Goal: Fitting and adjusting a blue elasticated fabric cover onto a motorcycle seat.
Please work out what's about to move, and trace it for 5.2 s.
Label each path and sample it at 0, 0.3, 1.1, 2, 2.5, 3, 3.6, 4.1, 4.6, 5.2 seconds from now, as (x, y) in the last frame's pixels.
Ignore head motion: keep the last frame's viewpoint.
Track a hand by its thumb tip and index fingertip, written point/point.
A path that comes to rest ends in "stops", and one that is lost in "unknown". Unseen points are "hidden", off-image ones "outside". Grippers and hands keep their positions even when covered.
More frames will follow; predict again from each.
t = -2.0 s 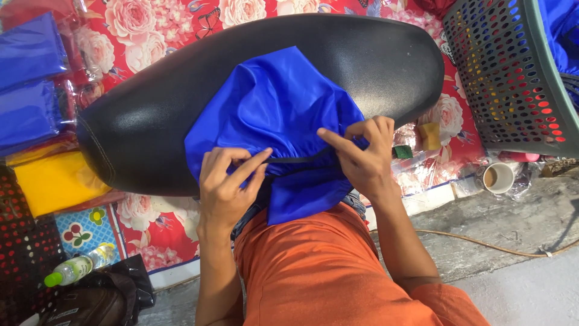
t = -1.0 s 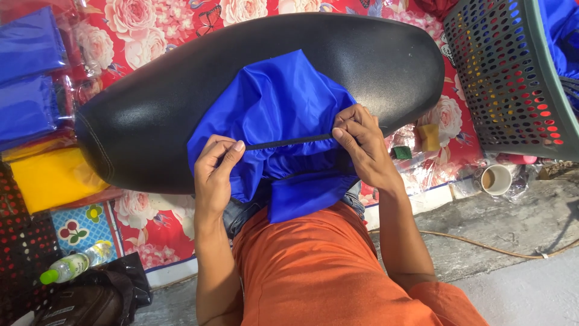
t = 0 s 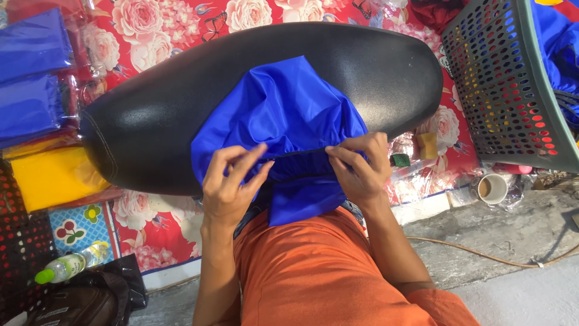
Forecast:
blue elasticated seat cover: (283, 138) (284, 136) (284, 130) (291, 117) (294, 114) (300, 108) (303, 107) (302, 107) (300, 109) (297, 111)
left hand: (266, 158)/(265, 147) (244, 162)/(251, 172) (284, 136)/(285, 152) (226, 152)/(233, 161) (231, 150)/(238, 159) (239, 145)/(247, 153) stops
right hand: (331, 143)/(327, 148) (332, 147)/(333, 157) (318, 161)/(330, 152) (368, 105)/(368, 121) (363, 119)/(362, 133) (334, 139)/(340, 151) (306, 157)/(305, 157) (333, 160)/(337, 166) (317, 155)/(316, 158) (299, 154)/(301, 146)

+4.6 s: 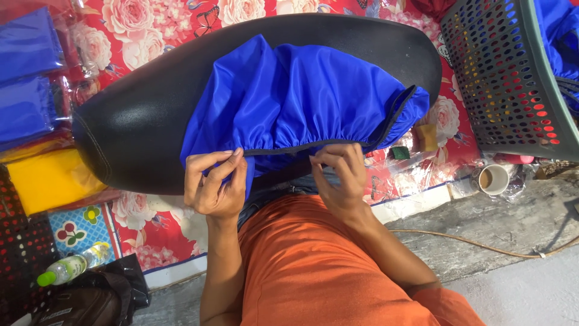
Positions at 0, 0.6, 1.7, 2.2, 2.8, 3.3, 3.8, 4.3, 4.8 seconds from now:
blue elasticated seat cover: (294, 106) (290, 109) (289, 121) (290, 121) (279, 123) (271, 123) (266, 128) (259, 131) (258, 136)
left hand: (235, 145)/(242, 152) (237, 146)/(242, 150) (235, 136)/(238, 160) (230, 143)/(237, 143) (177, 143)/(179, 135) (262, 157)/(262, 156) (234, 155)/(236, 162) (229, 162)/(230, 169) (227, 162)/(228, 169)
right hand: (313, 153)/(311, 155) (294, 153)/(296, 144) (318, 123)/(324, 150) (306, 149)/(307, 144) (322, 131)/(319, 133) (311, 146)/(308, 149) (333, 139)/(331, 148) (350, 128)/(348, 137) (365, 132)/(363, 136)

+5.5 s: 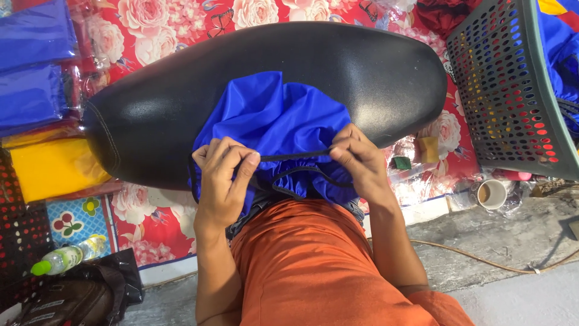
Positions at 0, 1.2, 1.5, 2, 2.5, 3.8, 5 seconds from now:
blue elasticated seat cover: (274, 136) (279, 128) (291, 123) (310, 129) (310, 133) (284, 142) (281, 144)
left hand: (256, 150)/(258, 165) (300, 178)/(297, 152) (300, 136)/(303, 146) (260, 138)/(266, 144) (250, 149)/(255, 154) (269, 152)/(266, 164) (270, 157)/(272, 153)
right hand: (331, 149)/(326, 156) (335, 147)/(343, 156) (317, 161)/(326, 159) (364, 139)/(361, 149) (381, 158)/(373, 158) (348, 152)/(346, 154) (339, 148)/(339, 150)

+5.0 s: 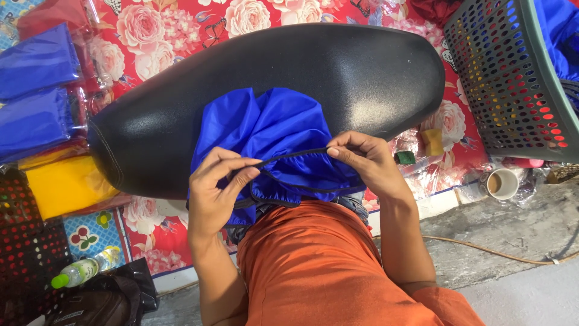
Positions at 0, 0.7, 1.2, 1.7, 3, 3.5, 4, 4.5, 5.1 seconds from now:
left hand: (258, 166)/(260, 163) (224, 166)/(230, 172) (281, 154)/(285, 159) (217, 168)/(222, 181) (220, 170)/(221, 179) (222, 168)/(229, 176) (224, 169)/(230, 175) (225, 166)/(230, 172) (242, 164)/(247, 171)
right hand: (328, 152)/(328, 154) (352, 141)/(352, 154) (357, 137)/(358, 150) (342, 138)/(346, 148) (357, 131)/(359, 141) (347, 136)/(350, 145) (345, 138)/(347, 146) (331, 152)/(333, 158) (323, 172)/(300, 161)

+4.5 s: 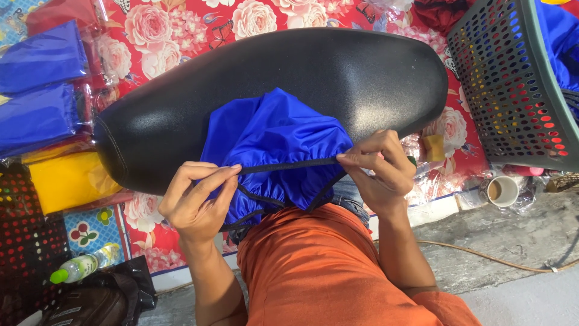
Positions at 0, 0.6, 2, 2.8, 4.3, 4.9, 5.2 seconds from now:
blue elasticated seat cover: (274, 150) (276, 153) (275, 154) (275, 157) (277, 148) (282, 149) (300, 150)
left hand: (231, 163)/(236, 169) (248, 161)/(253, 168) (251, 162)/(255, 164) (241, 160)/(249, 172) (290, 152)/(299, 153) (228, 158)/(234, 165) (231, 173)/(234, 182)
right hand: (336, 153)/(339, 158) (328, 172)/(305, 160) (338, 157)/(339, 155) (353, 144)/(351, 158) (343, 150)/(345, 161) (365, 134)/(359, 144) (394, 130)/(382, 141)

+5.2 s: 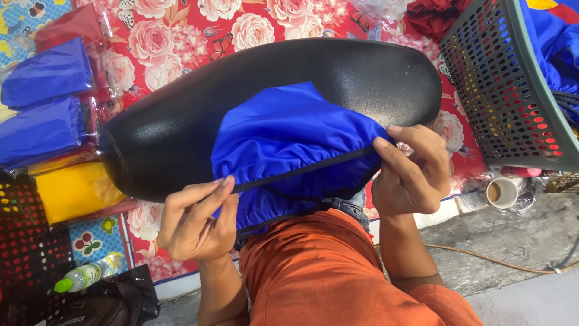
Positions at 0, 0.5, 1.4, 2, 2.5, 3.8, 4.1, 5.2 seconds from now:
blue elasticated seat cover: (294, 152) (284, 159) (284, 160) (282, 162) (283, 164) (287, 147) (281, 150) (304, 148)
left hand: (228, 175)/(231, 184) (242, 161)/(244, 161) (206, 163)/(205, 166) (260, 170)/(263, 172) (231, 158)/(236, 182) (302, 197)/(277, 170) (304, 171)/(301, 175) (229, 179)/(226, 187)
right hand: (383, 130)/(373, 142) (342, 140)/(340, 140) (357, 131)/(357, 130) (324, 153)/(325, 148) (343, 137)/(345, 154) (343, 154)/(355, 168) (333, 166)/(338, 172) (356, 140)/(342, 139)

